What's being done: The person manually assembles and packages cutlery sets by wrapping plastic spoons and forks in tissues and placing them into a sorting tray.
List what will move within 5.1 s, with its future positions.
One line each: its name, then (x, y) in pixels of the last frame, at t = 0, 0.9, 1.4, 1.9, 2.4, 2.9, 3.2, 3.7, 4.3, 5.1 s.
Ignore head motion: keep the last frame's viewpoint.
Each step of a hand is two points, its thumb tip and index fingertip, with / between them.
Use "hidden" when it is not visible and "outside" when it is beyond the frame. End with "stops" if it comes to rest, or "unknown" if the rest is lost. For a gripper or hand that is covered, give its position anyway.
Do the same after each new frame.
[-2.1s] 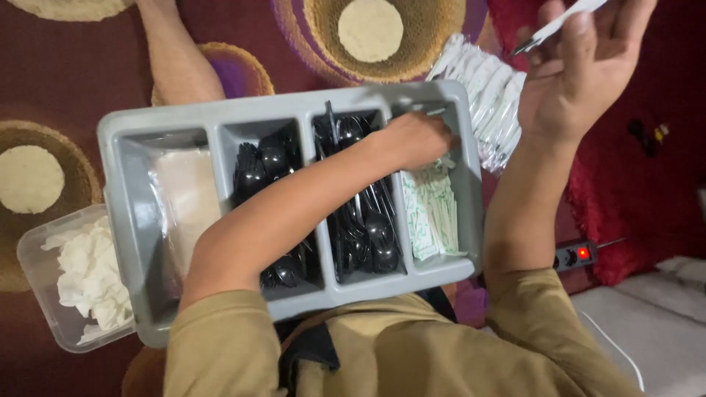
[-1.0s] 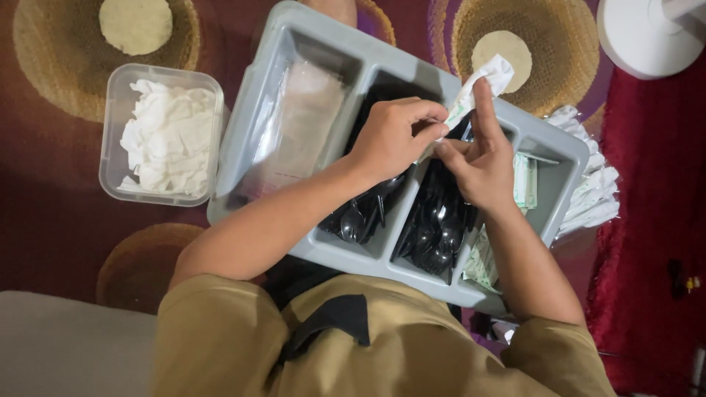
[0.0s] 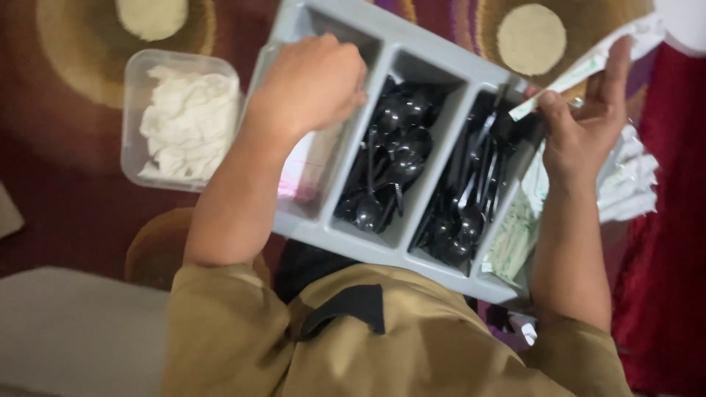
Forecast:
tissue-wrapped black utensil: (590, 62) (566, 65) (496, 105) (477, 104) (489, 111) (481, 112) (487, 113) (471, 116) (423, 147) (430, 140)
green-printed paper toothpick packet: (546, 94) (513, 116) (461, 147) (445, 143) (459, 149) (453, 150) (456, 149) (456, 156) (424, 180) (434, 171)
clear plastic sleeve: hidden (340, 65) (440, 91) (432, 81) (421, 59) (436, 100) (435, 116) (382, 64) (366, 49) (381, 62)
left hand: (357, 97)/(337, 94) (351, 72)/(352, 59) (416, 110)/(404, 50) (424, 117)/(422, 109) (416, 104)/(419, 92) (430, 127)/(433, 115) (439, 140)/(441, 128) (404, 76)/(400, 66) (402, 66)/(396, 60) (412, 96)/(412, 83)
right hand: (542, 90)/(624, 45) (514, 111)/(593, 51) (453, 159)/(522, 82) (442, 155)/(499, 83) (456, 162)/(511, 90) (448, 163)/(503, 90) (453, 163)/(503, 94) (454, 169)/(483, 91) (425, 195)/(418, 129) (436, 185)/(435, 123)

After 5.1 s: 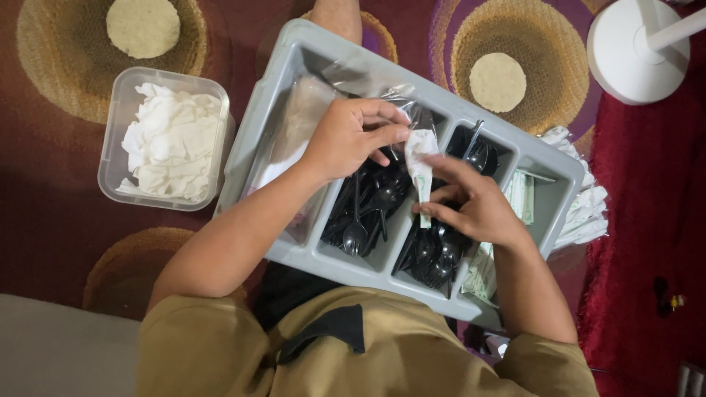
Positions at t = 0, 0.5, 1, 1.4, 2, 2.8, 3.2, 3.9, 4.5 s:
tissue-wrapped black utensil: (421, 168) (419, 173) (419, 166) (413, 140) (404, 115) (402, 108) (394, 105) (394, 93) (428, 124)
green-printed paper toothpick packet: (425, 196) (424, 199) (422, 195) (421, 168) (420, 141) (418, 137) (413, 132) (412, 131) (420, 164)
clear plastic sleeve: (381, 97) (387, 112) (401, 122) (403, 121) (394, 105) (401, 99) (393, 96) (402, 102) (422, 147)
left hand: (408, 129)/(408, 117) (409, 148)/(418, 122) (425, 180)/(420, 150) (424, 153)/(410, 135) (422, 130)/(403, 122) (427, 143)/(411, 139) (421, 133)/(404, 132) (428, 143)/(418, 136) (426, 194)/(423, 176)
right hand: (425, 210)/(427, 153) (425, 213)/(443, 150) (424, 213)/(466, 127) (423, 199)/(446, 134) (431, 168)/(433, 159) (430, 168)/(437, 162) (432, 172)/(447, 159) (430, 171)/(457, 142) (467, 197)/(472, 134)

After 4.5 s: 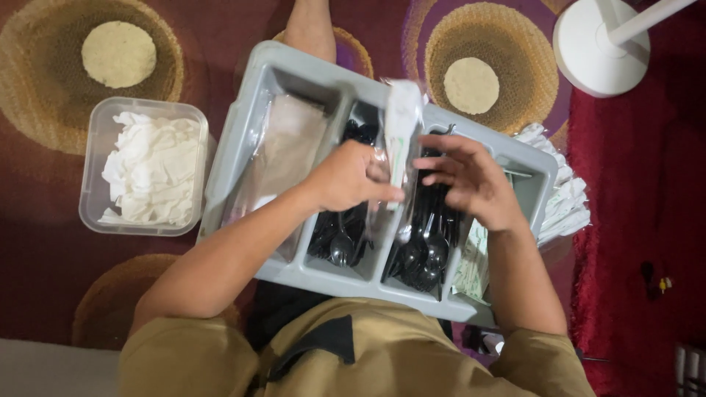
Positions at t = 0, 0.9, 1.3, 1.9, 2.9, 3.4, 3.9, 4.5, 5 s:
tissue-wrapped black utensil: (399, 132) (417, 186) (418, 204) (414, 183) (526, 123) (627, 210) (591, 216) hidden hidden
green-printed paper toothpick packet: (396, 171) (397, 211) (395, 226) (391, 211) (496, 152) hidden hidden hidden hidden
clear plastic sleeve: (396, 154) (399, 205) (402, 216) (398, 201) (509, 137) (615, 217) (584, 223) hidden hidden
gray four-compartment cutlery tray: (378, 187) (378, 187) (378, 187) (378, 187) (378, 187) (378, 187) (378, 187) (380, 208) (408, 204)
left hand: (404, 200)/(400, 182) (386, 238)/(388, 227) (379, 246)/(385, 237) (378, 235)/(381, 224) (381, 193)/(384, 172) (384, 162)/(381, 106) (378, 166)/(374, 109) (366, 130)/(349, 79) (353, 116)/(332, 86)
right hand: (443, 199)/(443, 139) (461, 152)/(447, 134) (453, 141)/(448, 148) (481, 143)/(478, 148) (518, 161)/(492, 125) (603, 213)/(621, 203) (589, 216)/(607, 213) (508, 142)/(515, 139) (481, 127)/(497, 114)

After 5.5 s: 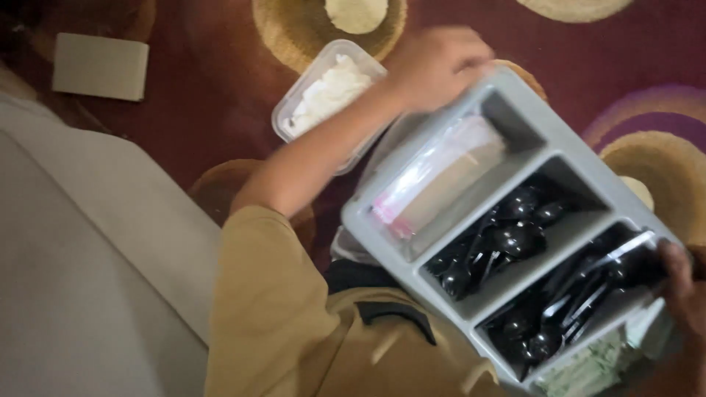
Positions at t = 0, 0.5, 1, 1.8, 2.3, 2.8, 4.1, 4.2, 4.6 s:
gray four-compartment cutlery tray: (529, 251) (518, 249) (511, 248) (508, 250) (505, 250) (519, 245) stops
white tissue sheet: hidden hidden (368, 74) (353, 66) (462, 70) (619, 213) (597, 228) (604, 230) (613, 204)
left hand: (491, 65)/(482, 71) (358, 102)/(356, 90) (368, 72)/(367, 73) (354, 42)/(364, 46) (476, 29)/(476, 28) (655, 186)/(630, 180) (588, 181)/(578, 176) (587, 178)/(577, 174) (572, 167)/(565, 167)
right hand: (670, 243)/(672, 259) (634, 218)/(630, 234) (627, 217)/(634, 223) (623, 218)/(630, 226) (642, 218)/(663, 206) (590, 207)/(633, 191) (649, 247)/(660, 239) (672, 248)/(683, 242) (612, 314)/(616, 262)

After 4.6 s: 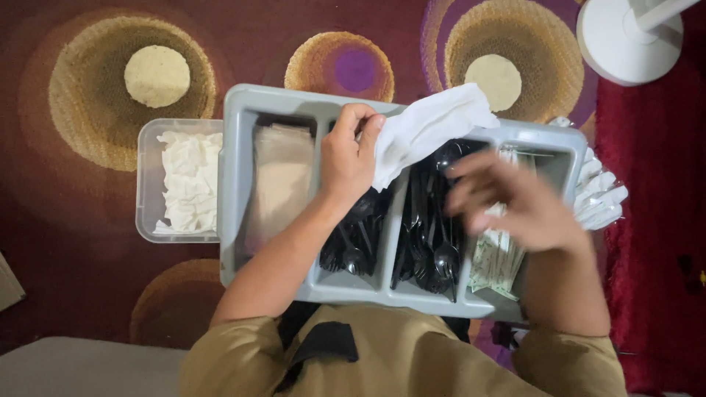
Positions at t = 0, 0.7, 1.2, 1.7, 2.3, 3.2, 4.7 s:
white tissue sheet: (428, 127) (411, 130) (416, 136) (452, 126) (501, 113) (510, 115) (449, 139)
black plastic spork: hidden hidden hidden hidden hidden (421, 137) (453, 142)
left hand: (377, 120)/(375, 121) (365, 112)/(361, 114) (376, 125)/(375, 127) (390, 133)/(388, 136) (453, 169)/(431, 137) (404, 123)/(406, 124) (446, 173)/(437, 135)
right hand: (472, 226)/(456, 175) (441, 181)/(445, 123) (435, 190)/(413, 124) (503, 132)/(519, 88) (529, 89)/(562, 55) (519, 103)/(548, 70) (459, 131)/(477, 96)

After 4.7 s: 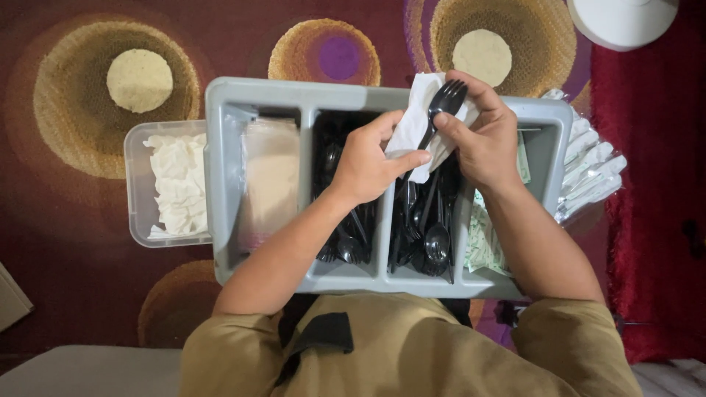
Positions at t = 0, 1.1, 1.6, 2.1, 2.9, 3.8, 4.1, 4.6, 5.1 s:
white tissue sheet: (428, 124) (443, 100) (411, 94) (417, 97) (417, 100) (406, 125) (407, 126) (403, 132) (396, 135)
black plastic spork: (432, 126) (419, 133) (396, 145) (398, 147) (399, 148) (395, 165) stops
left hand: (427, 158)/(416, 119) (418, 148)/(409, 147) (405, 124)/(394, 131) (406, 124)/(396, 125) (409, 135)/(402, 130) (385, 115)/(376, 107) (388, 119)/(396, 117) (388, 119)/(364, 89) (384, 116)/(377, 108)
right hand: (436, 114)/(453, 76) (439, 132)/(449, 95) (418, 149)/(413, 122) (466, 139)/(458, 65) (426, 161)/(411, 104) (395, 163)/(394, 139) (397, 164)/(393, 145) (402, 168)/(396, 151) (404, 161)/(415, 113)

